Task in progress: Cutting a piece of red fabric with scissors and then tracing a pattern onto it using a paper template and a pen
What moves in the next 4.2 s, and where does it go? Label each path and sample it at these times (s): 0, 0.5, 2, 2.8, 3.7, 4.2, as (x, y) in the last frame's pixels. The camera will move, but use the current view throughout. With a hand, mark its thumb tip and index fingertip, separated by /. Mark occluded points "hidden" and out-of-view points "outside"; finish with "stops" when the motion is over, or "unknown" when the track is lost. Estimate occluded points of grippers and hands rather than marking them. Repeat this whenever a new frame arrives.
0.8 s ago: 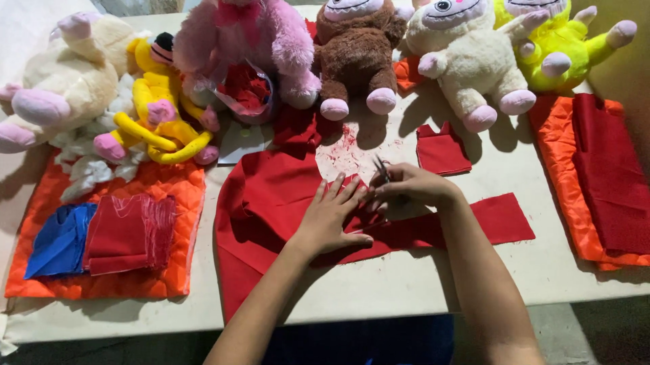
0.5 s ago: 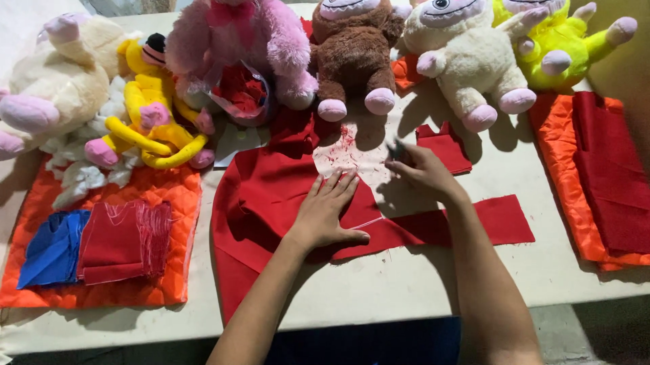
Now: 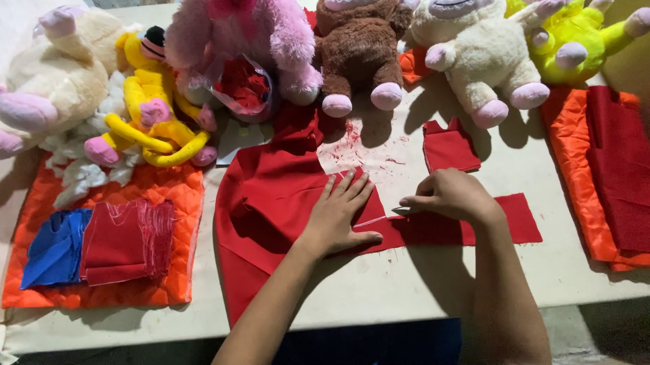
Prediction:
small metal scissors: (405, 210) (399, 218) (396, 218) (394, 218) stops
right hand: (405, 202)/(418, 209) (394, 211)/(410, 217) (396, 215)/(410, 218) (395, 216)/(409, 218) (389, 216)/(403, 217) (390, 218)/(404, 218)

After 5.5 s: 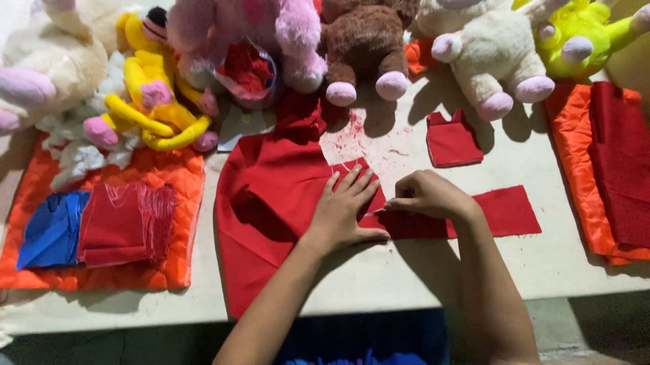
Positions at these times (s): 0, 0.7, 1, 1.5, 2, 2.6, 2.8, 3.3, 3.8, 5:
small metal scissors: (386, 209) (376, 212) (373, 214) (376, 211) (374, 213) hidden hidden hidden hidden hidden
left hand: (386, 240)/(379, 183) (374, 240)/(370, 184) (374, 240)/(370, 184) (374, 240)/(370, 183) (375, 241)/(370, 184) (369, 239)/(370, 184) (369, 238)/(369, 183) (358, 242)/(353, 185) stops
right hand: (391, 208)/(404, 209) (379, 211)/(394, 212) (377, 211)/(390, 212) (379, 210)/(394, 212) (379, 211)/(393, 212) (370, 211)/(382, 212) (369, 215)/(383, 214) (367, 213)/(379, 214) (363, 213)/(376, 214) (355, 217)/(374, 214)

